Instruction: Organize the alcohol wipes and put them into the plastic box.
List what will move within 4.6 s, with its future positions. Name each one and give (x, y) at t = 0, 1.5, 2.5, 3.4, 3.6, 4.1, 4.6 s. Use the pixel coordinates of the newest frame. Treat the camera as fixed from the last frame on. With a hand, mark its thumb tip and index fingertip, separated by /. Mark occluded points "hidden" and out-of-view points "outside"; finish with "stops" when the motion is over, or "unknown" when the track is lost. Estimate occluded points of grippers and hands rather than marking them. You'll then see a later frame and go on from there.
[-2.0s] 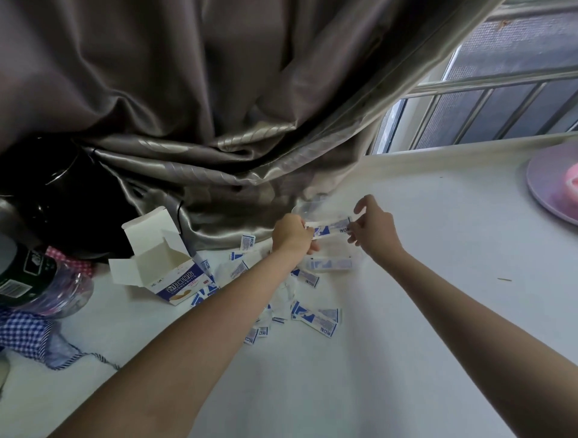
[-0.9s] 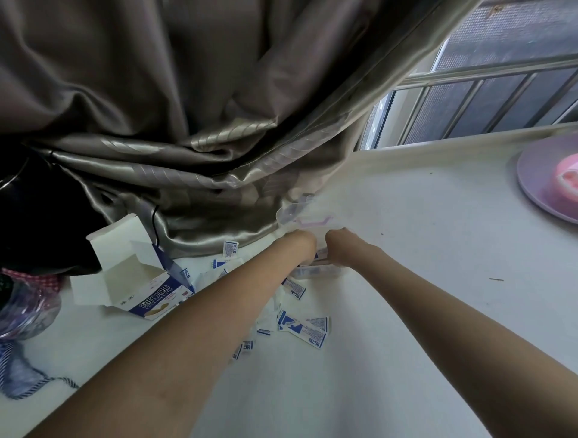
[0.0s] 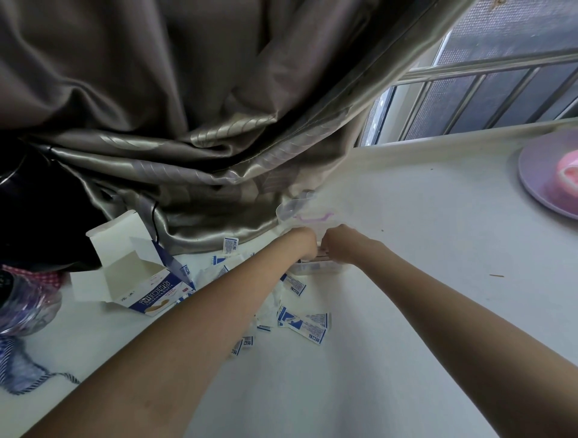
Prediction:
stack of blue-and-white wipe packets: hidden (295, 310) (313, 318) (248, 290) (254, 291) (284, 295) (284, 293)
left hand: (304, 249)/(303, 253) (235, 329)/(222, 323) (281, 300)/(304, 280) (239, 309)/(236, 276) (235, 309)/(238, 285) (236, 277)/(237, 277) (256, 268)/(266, 281)
right hand: (329, 244)/(329, 248) (292, 310)/(296, 311) (312, 323)/(313, 300) (252, 280)/(249, 268) (268, 280)/(262, 274) (287, 304)/(292, 308) (291, 306)/(292, 292)

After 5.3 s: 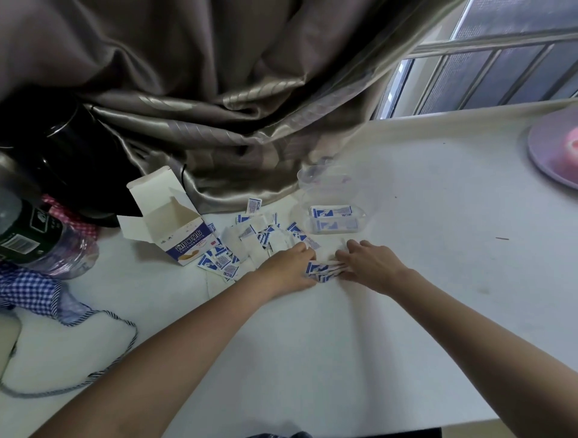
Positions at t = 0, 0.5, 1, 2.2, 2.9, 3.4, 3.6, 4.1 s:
stack of blue-and-white wipe packets: (325, 270) (323, 264) (326, 263) (327, 224) (332, 217) (336, 222) (335, 220) (336, 207)
left hand: (316, 279)/(312, 262) (308, 254)/(308, 253) (309, 255)/(312, 254) (310, 223)/(312, 220) (318, 190)/(319, 191) (346, 237)/(320, 231) (319, 238)/(313, 229) (312, 212)/(320, 215)
right hand: (337, 270)/(335, 249) (341, 262)/(340, 259) (341, 258)/(340, 253) (351, 222)/(347, 224) (346, 207)/(347, 199) (343, 219)/(351, 218) (346, 214)/(348, 216) (351, 204)/(353, 202)

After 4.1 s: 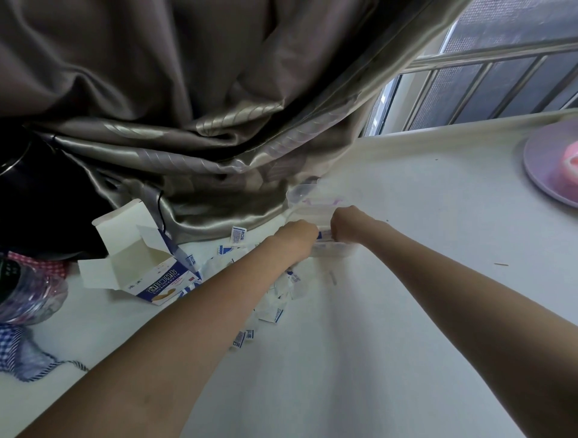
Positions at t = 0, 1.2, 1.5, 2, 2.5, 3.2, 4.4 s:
stack of blue-and-white wipe packets: hidden hidden hidden (278, 280) (261, 282) (290, 274) (252, 301)
left hand: (298, 242)/(307, 243) (307, 232)/(309, 223) (253, 265)/(261, 258) (224, 297)/(243, 283) (242, 298)/(240, 293) (243, 280)/(250, 273) (228, 350)/(237, 323)
right hand: (339, 230)/(341, 231) (330, 210)/(328, 215) (267, 270)/(269, 262) (286, 280)/(287, 275) (277, 287)/(274, 292) (298, 279)/(300, 284) (257, 307)/(257, 299)

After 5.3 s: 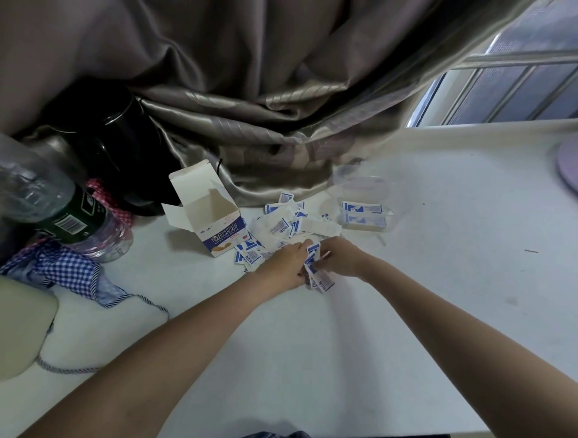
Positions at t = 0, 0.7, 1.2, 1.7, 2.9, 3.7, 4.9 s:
stack of blue-and-white wipe packets: (316, 266) (326, 254) (321, 261) (329, 281) (333, 267) (340, 271) (371, 205)
left hand: (304, 272)/(309, 248) (311, 247)/(306, 256) (302, 249)/(307, 252) (285, 270)/(294, 263) (332, 268)/(328, 260) (328, 268)/(327, 268) (346, 196)/(349, 197)
right hand: (314, 267)/(310, 262) (333, 254)/(337, 245) (327, 248)/(328, 245) (332, 273)/(319, 266) (339, 267)/(331, 263) (364, 266)/(362, 268) (394, 202)/(388, 206)

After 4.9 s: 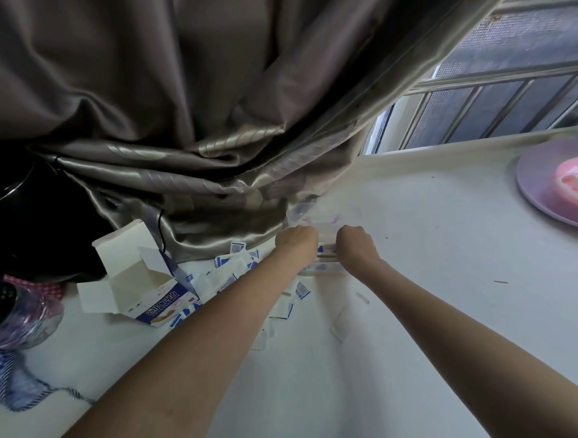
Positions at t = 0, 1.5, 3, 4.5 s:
stack of blue-and-white wipe packets: hidden (290, 288) (290, 275) (289, 289)
left hand: (300, 243)/(305, 241) (263, 290)/(261, 285) (273, 287)/(256, 283) (273, 327)/(269, 331)
right hand: (352, 244)/(346, 250) (291, 292)/(302, 304) (290, 282)/(283, 287) (289, 294)/(289, 296)

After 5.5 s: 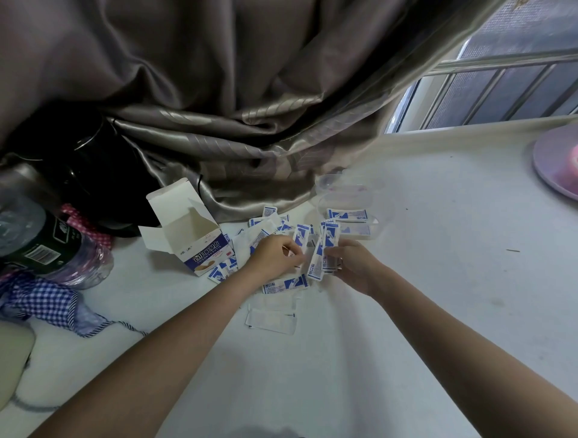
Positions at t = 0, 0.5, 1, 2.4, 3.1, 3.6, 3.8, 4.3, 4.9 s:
stack of blue-and-white wipe packets: (324, 249) (317, 268) (309, 261) (316, 254) (320, 286) (311, 281) (309, 268) (320, 290) (326, 287)
left hand: (305, 255)/(301, 257) (288, 286)/(283, 273) (279, 322)/(287, 287) (300, 301)/(296, 285) (286, 320)/(298, 310) (298, 267)/(292, 272) (302, 281)/(302, 275) (308, 299)/(308, 285) (311, 284)/(305, 282)
right hand: (323, 255)/(313, 245) (321, 265)/(316, 250) (313, 255)/(312, 256) (321, 253)/(318, 248) (320, 283)/(318, 283) (311, 284)/(304, 280) (319, 264)/(311, 252) (339, 293)/(337, 271) (339, 286)/(341, 275)

